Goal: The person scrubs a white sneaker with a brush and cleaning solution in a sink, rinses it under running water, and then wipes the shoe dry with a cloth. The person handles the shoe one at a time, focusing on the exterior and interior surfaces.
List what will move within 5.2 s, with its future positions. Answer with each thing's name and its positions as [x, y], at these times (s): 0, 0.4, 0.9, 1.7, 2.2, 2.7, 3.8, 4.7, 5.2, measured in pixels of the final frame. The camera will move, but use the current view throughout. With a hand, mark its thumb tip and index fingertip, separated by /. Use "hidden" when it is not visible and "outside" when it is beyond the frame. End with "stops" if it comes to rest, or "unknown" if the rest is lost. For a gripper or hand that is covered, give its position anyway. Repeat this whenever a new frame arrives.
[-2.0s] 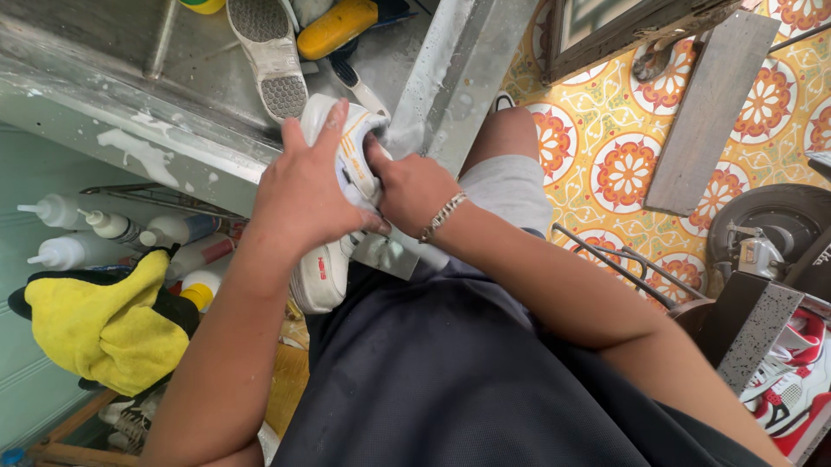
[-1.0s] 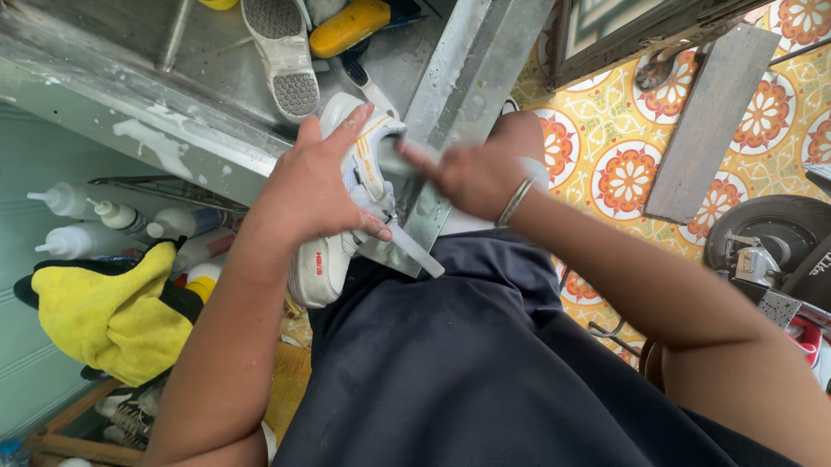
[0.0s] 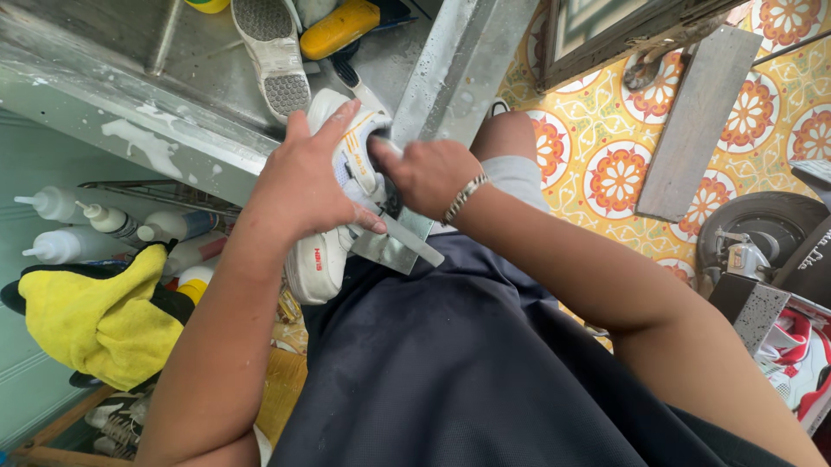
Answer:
white velcro sneaker with yellow stripes: [334, 195] [335, 194] [334, 194] [329, 199] [331, 204] [343, 213] [361, 204] [347, 204] [354, 209]
pale long-handled scrub brush: [393, 152] [391, 166] [392, 186] [389, 185] [397, 154] [415, 168] hidden [390, 174] [411, 180]
left hand: [383, 239]/[356, 99] [382, 235]/[353, 98] [381, 232]/[353, 97] [377, 241]/[351, 105] [376, 246]/[352, 107] [389, 260]/[374, 122] [403, 219]/[352, 94] [334, 204]/[262, 150] [330, 118]/[331, 105]
right hand: [405, 174]/[378, 141] [404, 193]/[374, 151] [393, 198]/[375, 159] [404, 202]/[383, 169] [398, 193]/[385, 151] [437, 178]/[408, 156] [410, 188]/[399, 149] [374, 238]/[381, 178] [397, 236]/[405, 183]

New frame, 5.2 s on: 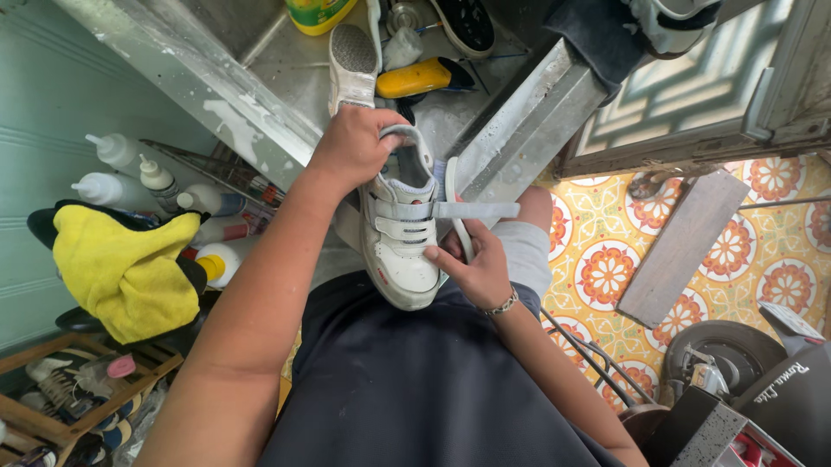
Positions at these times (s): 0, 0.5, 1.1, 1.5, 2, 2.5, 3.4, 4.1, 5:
white velcro sneaker with yellow stripes: [400, 218] [404, 226] [418, 243] [430, 249] [431, 254] [430, 256] [430, 258] [424, 258] [422, 248]
pale long-handled scrub brush: [454, 208] [517, 220] [501, 168] [458, 176] [465, 171] [470, 169] [477, 170] [444, 191] hidden
left hand: [407, 136]/[410, 126] [394, 115]/[411, 139] [413, 152]/[418, 163] [449, 151]/[439, 165] [438, 165]/[444, 160] [438, 161]/[442, 161] [437, 168]/[444, 169] [431, 170]/[438, 172] [410, 149]/[418, 175]
right hand: [430, 252]/[447, 209] [537, 239]/[551, 222] [613, 145]/[579, 148] [520, 126]/[499, 142] [526, 111]/[511, 148] [516, 93]/[513, 138] [525, 107]/[523, 144] [501, 111]/[502, 149] [458, 157]/[464, 127]

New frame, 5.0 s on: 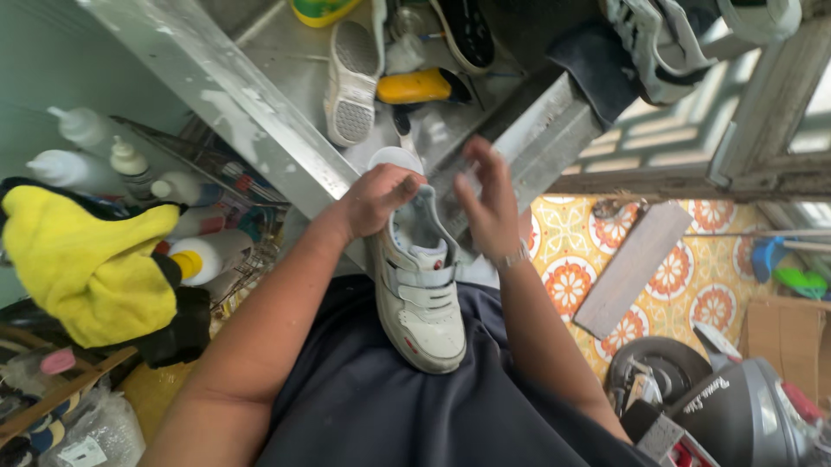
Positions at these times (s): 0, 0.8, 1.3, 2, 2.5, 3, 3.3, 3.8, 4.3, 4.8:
white velcro sneaker with yellow stripes: [418, 275] [306, 151] [243, 117] [294, 108] [390, 139] [400, 157] [404, 160] stops
clear plastic measuring cup: hidden outside outside outside [450, 67] [471, 72] [476, 74] [478, 71] [482, 72] [486, 73]
left hand: [419, 181]/[415, 199] [230, 95]/[299, 81] [169, 66]/[266, 48] [229, 83]/[292, 69] [350, 94]/[405, 98] [359, 97]/[418, 105] [364, 105]/[424, 116] stops
right hand: [455, 185]/[463, 156] [334, 18]/[326, 36] outside outside [443, 104]/[486, 36] [453, 97]/[498, 48] [461, 94]/[501, 51] [460, 94]/[501, 54] [468, 97]/[500, 59] [469, 96]/[502, 59]

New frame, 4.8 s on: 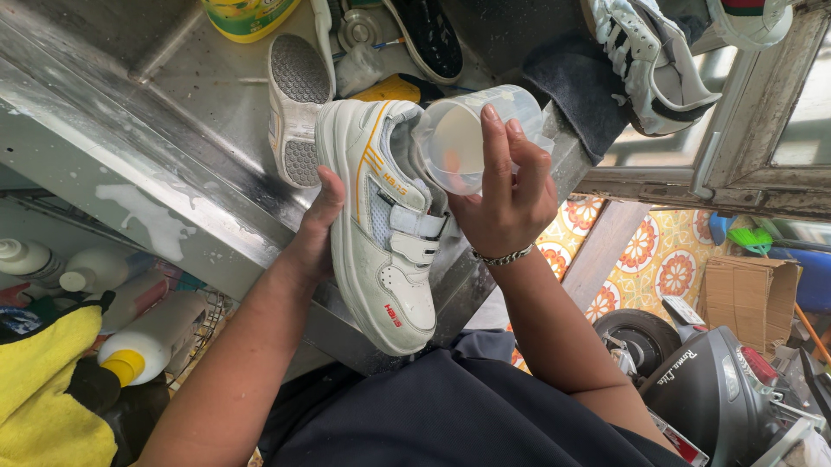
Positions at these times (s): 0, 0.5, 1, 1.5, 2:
clear plastic measuring cup: [476, 139] [480, 147] [488, 159] [493, 168] [491, 168]
left hand: [324, 168]/[398, 162] [322, 172]/[395, 152] [322, 178]/[395, 150] [328, 187]/[391, 150] [327, 195]/[391, 154]
right hand: [449, 144]/[493, 111] [452, 150]/[497, 121] [465, 169]/[505, 140] [476, 181]/[500, 143] [475, 182]/[501, 142]

